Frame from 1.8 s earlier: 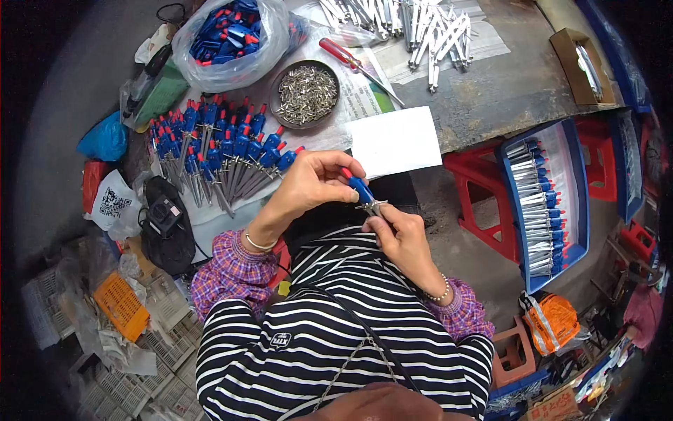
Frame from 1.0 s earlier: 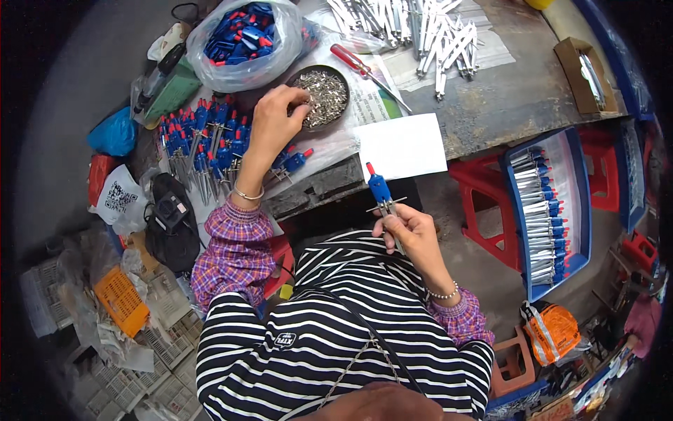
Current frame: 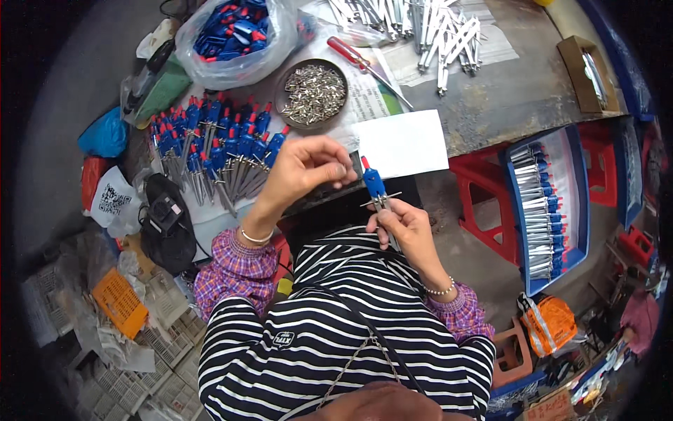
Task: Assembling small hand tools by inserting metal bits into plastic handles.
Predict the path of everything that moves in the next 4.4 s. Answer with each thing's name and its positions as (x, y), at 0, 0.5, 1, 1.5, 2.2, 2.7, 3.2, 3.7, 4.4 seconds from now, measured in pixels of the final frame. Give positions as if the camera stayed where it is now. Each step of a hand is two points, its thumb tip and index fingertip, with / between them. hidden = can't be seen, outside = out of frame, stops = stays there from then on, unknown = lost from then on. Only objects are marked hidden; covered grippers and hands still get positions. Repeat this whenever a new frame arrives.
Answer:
metal compass with blue and red handle: (379, 198) (380, 201) (380, 202) (379, 197) (366, 199) (372, 208) (391, 208) (393, 215) (392, 225)
tiny metal screw: (354, 177) (371, 185) hidden hidden hidden hidden hidden hidden hidden
left hand: (344, 168)/(347, 165) (364, 189)/(366, 181) (365, 190)/(365, 183) (370, 191)/(373, 167) (358, 195)/(364, 177) (364, 190)/(369, 187) (383, 201)/(392, 197) (383, 204)/(391, 204) (383, 213)/(392, 210)
right hand: (380, 211)/(369, 209) (381, 214)/(370, 211) (380, 216)/(369, 213) (383, 217)/(376, 223) (373, 220)/(367, 226) (377, 222)/(369, 200) (391, 214)/(381, 213) (392, 213)/(377, 215) (391, 220)/(377, 225)

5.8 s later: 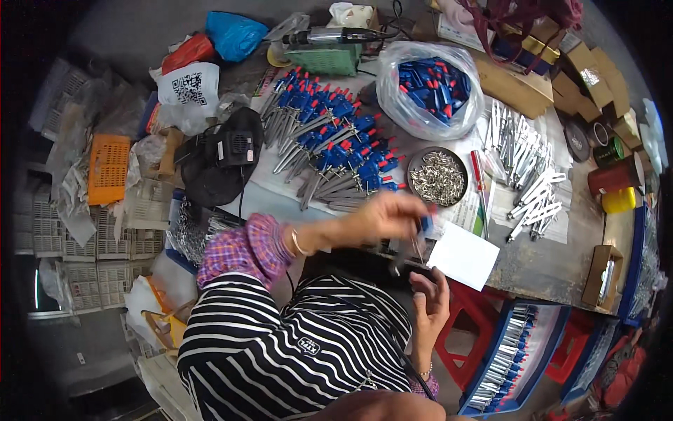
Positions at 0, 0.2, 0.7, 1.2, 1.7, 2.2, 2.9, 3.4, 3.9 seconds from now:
metal compass with blue and red handle: (414, 238) (318, 91) (273, 93) (272, 98) hidden hidden hidden hidden hidden
silver compass legs with cross spindle: hidden hidden hidden hidden hidden (549, 220) (537, 215) (553, 247) (444, 280)
left hand: (414, 233)/(428, 223) (316, 79)/(322, 68) (282, 74)/(286, 72) (278, 75)/(279, 67) (311, 53)/(319, 45) (362, 75)/(373, 70) (367, 92)/(378, 79) (367, 87)/(375, 76) (436, 256)/(448, 249)
right hand: (419, 292)/(436, 270) (419, 295)/(422, 280) (414, 295)/(414, 285) (422, 293)/(420, 284) (432, 293)/(431, 283) (495, 278)/(497, 269) (539, 203)/(544, 206) (561, 244)/(563, 241) (442, 278)/(454, 258)

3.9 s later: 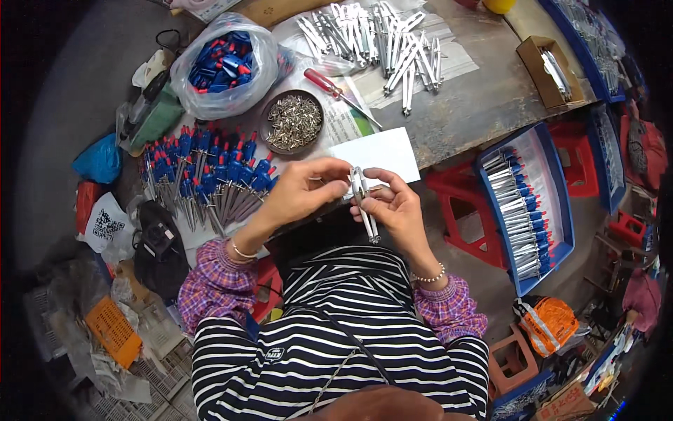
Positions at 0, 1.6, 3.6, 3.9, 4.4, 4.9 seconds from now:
silver compass legs with cross spindle: (364, 203) (351, 204) (351, 217) (353, 227) (390, 198) (385, 194)
red-handled screwdriver: (339, 94) (339, 94) (339, 94) (339, 94) (339, 94) (353, 96)
left hand: (341, 188)/(350, 171) (353, 198)/(352, 202) (344, 189)/(355, 182) (342, 198)/(351, 193) (341, 126)/(355, 113) (338, 97)/(352, 88)
right hand: (364, 201)/(365, 174) (350, 220)/(343, 210) (354, 233)/(344, 228) (357, 239)/(346, 235) (390, 207)/(385, 205) (390, 209)/(391, 200)

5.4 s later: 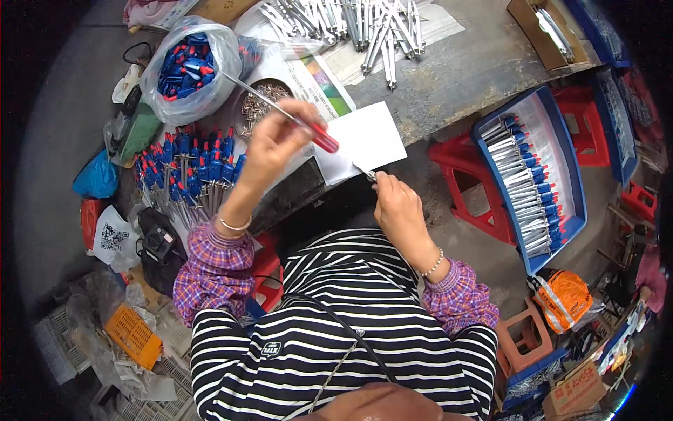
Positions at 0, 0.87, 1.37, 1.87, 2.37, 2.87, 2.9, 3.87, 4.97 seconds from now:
silver compass legs with cross spindle: (371, 176) (370, 173) (377, 174) (377, 173) (368, 190) (353, 204) (354, 205) (346, 214) (348, 213)
red-handled screwdriver: (291, 118) (336, 113) (315, 83) (312, 78) stops
blue plastic handle with red tip: hidden hidden hidden hidden (232, 100) (327, 170) (327, 171) (326, 211) (309, 191)
left hand: (311, 131)/(314, 121) (325, 114)/(337, 107) (278, 75)/(295, 67) (195, 76)/(207, 58) (231, 116)/(236, 81) (317, 158)/(326, 149) (317, 157)/(325, 151) (329, 195)/(339, 185) (307, 172)/(313, 168)
right hand: (381, 190)/(381, 181) (383, 187)/(382, 178) (384, 185)/(383, 180) (385, 187)/(385, 183) (371, 202)/(362, 201) (356, 217)/(347, 219) (355, 217)/(347, 219) (357, 224)/(354, 237) (347, 220)/(343, 227)

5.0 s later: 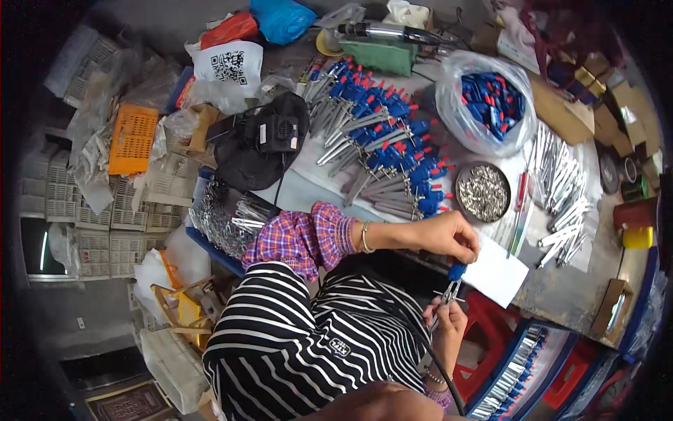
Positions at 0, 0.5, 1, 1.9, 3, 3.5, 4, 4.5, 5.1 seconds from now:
silver compass legs with cross spindle: (447, 300) (435, 285) (428, 283) (438, 298) (430, 306) (434, 300) (432, 301) stops
blue plastic handle with red tip: (457, 269) (440, 253) (441, 255) (447, 279) (431, 293) (438, 286) (435, 289) stops
left hand: (473, 261)/(474, 261) (455, 243)/(457, 244) (455, 241)/(456, 241) (440, 282)/(458, 276) (423, 295)/(439, 290) (428, 288)/(444, 283) (428, 291)/(442, 285) stops
right hand: (443, 303)/(432, 303) (432, 291)/(422, 290) (423, 294)/(413, 294) (436, 304)/(424, 306) (427, 308)/(417, 317) (435, 300)/(425, 299) (432, 303)/(423, 302) stops

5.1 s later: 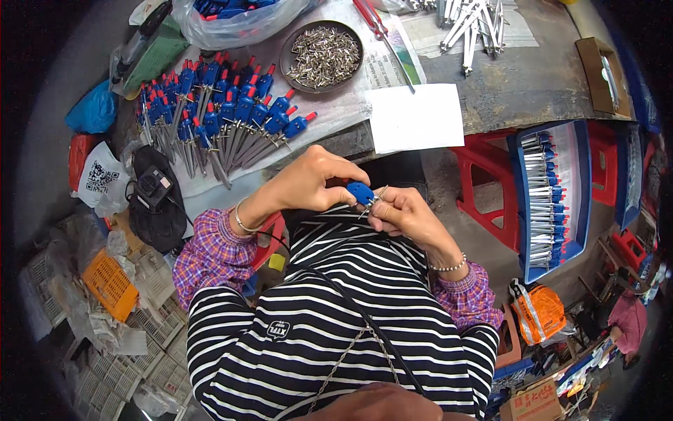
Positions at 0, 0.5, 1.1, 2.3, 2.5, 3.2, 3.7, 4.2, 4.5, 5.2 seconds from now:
silver compass legs with cross spindle: (371, 204) (371, 203) (371, 202) (377, 200) (377, 201) (384, 193) (390, 190) (389, 185) stops
blue plastic handle with red tip: (360, 193) (358, 190) (358, 190) (365, 188) (365, 189) (372, 177) (379, 171) (381, 166) (388, 158) (387, 162)
tiny metal screw: hidden hidden hidden hidden hidden hidden hidden (318, 53) (335, 87) (382, 161)
left hand: (350, 202)/(363, 184) (351, 198)/(362, 181) (347, 198)/(363, 179) (359, 199)/(372, 179) (359, 198)/(371, 179) (353, 172)/(374, 147) (328, 62)/(329, 52) (309, 53)/(312, 47) (328, 86)/(328, 82) (375, 160)/(381, 152)
right hand: (371, 206)/(362, 209) (369, 203)/(360, 207) (369, 204)/(360, 208) (375, 202)/(365, 204) (375, 203)/(365, 204) (381, 197)/(370, 197) (387, 192)/(377, 186) (387, 188)/(377, 180) stops

